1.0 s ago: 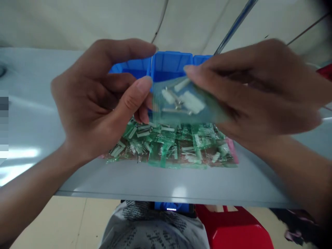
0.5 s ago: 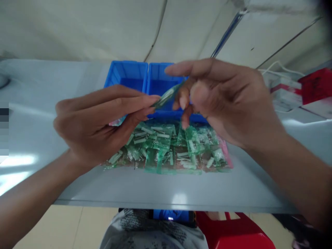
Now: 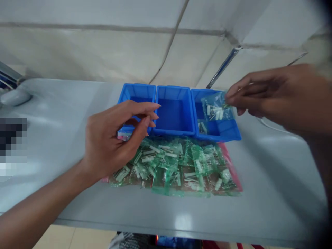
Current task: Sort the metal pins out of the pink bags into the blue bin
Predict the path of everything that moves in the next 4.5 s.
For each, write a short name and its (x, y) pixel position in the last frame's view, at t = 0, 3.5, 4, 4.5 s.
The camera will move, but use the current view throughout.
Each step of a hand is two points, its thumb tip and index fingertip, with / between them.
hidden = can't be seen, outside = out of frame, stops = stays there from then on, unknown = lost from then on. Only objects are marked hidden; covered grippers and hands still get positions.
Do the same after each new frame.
green bag of pins and white parts: (216, 108) (204, 121) hidden hidden
green bag of pins and white parts: (169, 152) (215, 94) (205, 117) hidden
left hand: (150, 123)/(165, 105) (142, 110)/(146, 86) (145, 118)/(152, 101) (155, 136)/(164, 126)
right hand: (227, 102)/(224, 100) (210, 95)/(224, 78) (198, 113)/(205, 118) (181, 156)/(169, 148)

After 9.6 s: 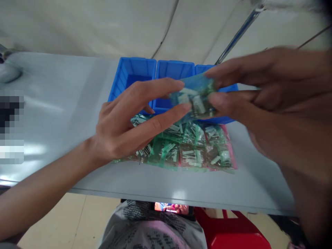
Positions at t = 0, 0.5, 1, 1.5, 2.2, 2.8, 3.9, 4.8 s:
green bag of pins and white parts: (193, 99) (180, 109) (200, 101) (210, 98) (210, 98) (211, 95) (209, 94) (213, 93)
left hand: (173, 126)/(187, 102) (172, 112)/(172, 84) (156, 110)/(171, 94) (151, 105)/(167, 99) (149, 106)/(164, 101) (152, 106)/(163, 103) (150, 104)/(163, 104) (154, 113)/(163, 105)

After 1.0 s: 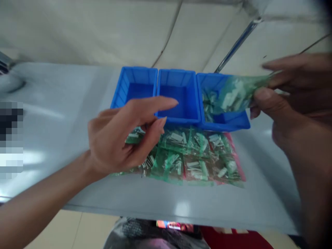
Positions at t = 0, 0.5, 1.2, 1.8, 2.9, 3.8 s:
green bag of pins and white parts: (202, 111) (212, 105) (212, 105) (212, 102) (211, 102) (216, 102)
left hand: (158, 121)/(174, 106) (153, 115)/(170, 111) (151, 116)/(166, 112) (154, 116)/(166, 113) (152, 114)/(166, 114) (155, 122)/(165, 114)

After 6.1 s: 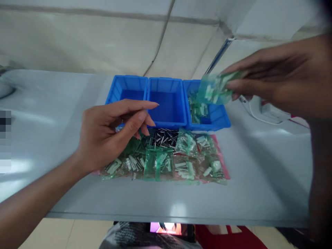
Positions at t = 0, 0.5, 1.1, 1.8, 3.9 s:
green bag of pins and white parts: (217, 89) (200, 110) (199, 108) (195, 117) (195, 117)
green bag of pins and white parts: (159, 165) (159, 165) (159, 165) (159, 165) (156, 111)
left hand: (148, 115)/(160, 106) (147, 115)/(156, 107) (144, 112)/(155, 106) (141, 110)/(149, 105) (146, 110)/(138, 101)
right hand: (219, 94)/(221, 80) (209, 105)/(202, 101) (201, 114)/(194, 111) (159, 157)/(146, 154) (176, 115)/(166, 83)

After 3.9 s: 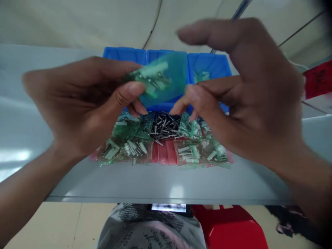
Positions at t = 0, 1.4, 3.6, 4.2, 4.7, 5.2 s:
green bag of pins and white parts: (158, 78) hidden (202, 59) (202, 59) hidden hidden
green bag of pins and white parts: (189, 127) (189, 127) (174, 105) (217, 66) (201, 84) (201, 80)
left hand: (144, 81)/(134, 70) (136, 75)/(141, 67) (150, 107)/(165, 91) (136, 86)/(149, 52) (138, 92)/(154, 79) (138, 100)/(155, 84)

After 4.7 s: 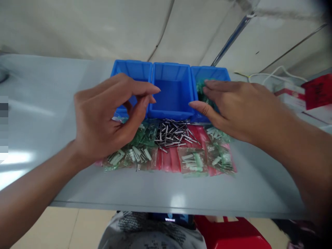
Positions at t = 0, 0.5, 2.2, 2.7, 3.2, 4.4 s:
green bag of pins and white parts: hidden hidden hidden (177, 83) (177, 89) (211, 91)
left hand: (146, 102)/(162, 91) (145, 109)/(162, 96) unknown
right hand: (190, 105)/(205, 99) (191, 102)/(203, 97) (146, 169)/(136, 145) (196, 87)/(190, 73) (191, 83)/(196, 87) (224, 87)/(213, 65)

